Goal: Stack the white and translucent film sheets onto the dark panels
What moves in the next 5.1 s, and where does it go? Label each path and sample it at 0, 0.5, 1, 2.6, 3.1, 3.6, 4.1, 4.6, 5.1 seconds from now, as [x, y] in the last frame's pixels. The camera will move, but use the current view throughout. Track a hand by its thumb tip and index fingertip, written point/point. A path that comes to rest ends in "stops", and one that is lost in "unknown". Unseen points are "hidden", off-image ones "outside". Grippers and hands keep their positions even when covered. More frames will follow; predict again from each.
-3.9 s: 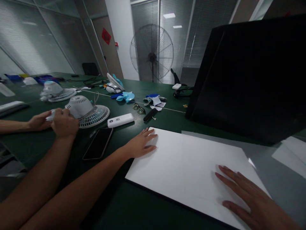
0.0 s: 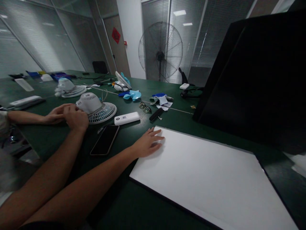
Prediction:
white film sheet: hidden hidden [213, 183] [201, 179] [201, 179] [201, 179] [201, 179] hidden hidden
frosted film sheet with tabs: hidden outside outside hidden hidden [305, 201] [254, 197] [215, 177] [246, 199]
left hand: [160, 146]/[164, 140] [161, 147]/[165, 135] [163, 147]/[167, 133] [158, 147]/[161, 135] stops

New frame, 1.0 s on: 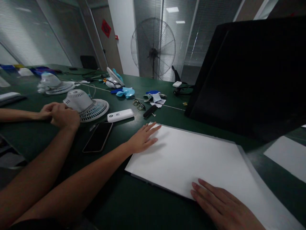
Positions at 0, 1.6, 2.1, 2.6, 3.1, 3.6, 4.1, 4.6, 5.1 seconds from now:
white film sheet: [201, 167] [191, 165] [191, 165] [191, 165] [191, 165] hidden hidden hidden hidden
frosted film sheet with tabs: [289, 157] hidden hidden [272, 175] [231, 173] [202, 160] [225, 175] [195, 164] [195, 162]
left hand: [157, 140]/[160, 127] [152, 141]/[156, 129] [153, 140]/[156, 129] [153, 140]/[155, 129] [153, 141]/[156, 129] [153, 138]/[155, 129] [154, 139]/[155, 128] [154, 137]/[152, 126] [153, 134]/[154, 128]

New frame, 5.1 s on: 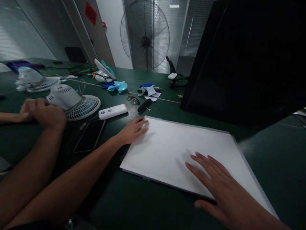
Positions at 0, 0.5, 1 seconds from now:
right hand: [195, 200]/[187, 166] [206, 201]/[197, 175] [209, 200]/[201, 172]

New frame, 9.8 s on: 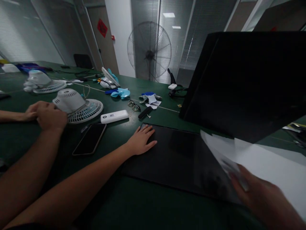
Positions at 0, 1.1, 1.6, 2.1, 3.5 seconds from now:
frosted film sheet with tabs: hidden [285, 172] hidden hidden [179, 158]
left hand: [156, 142]/[155, 131] [157, 144]/[160, 136] [157, 145]/[157, 132] [157, 142]/[156, 133] [150, 134]/[150, 128]

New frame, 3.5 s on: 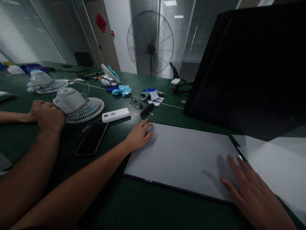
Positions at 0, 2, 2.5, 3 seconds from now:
left hand: [153, 132]/[153, 126] [147, 128]/[148, 124] [147, 131]/[150, 125] [152, 132]/[154, 128]

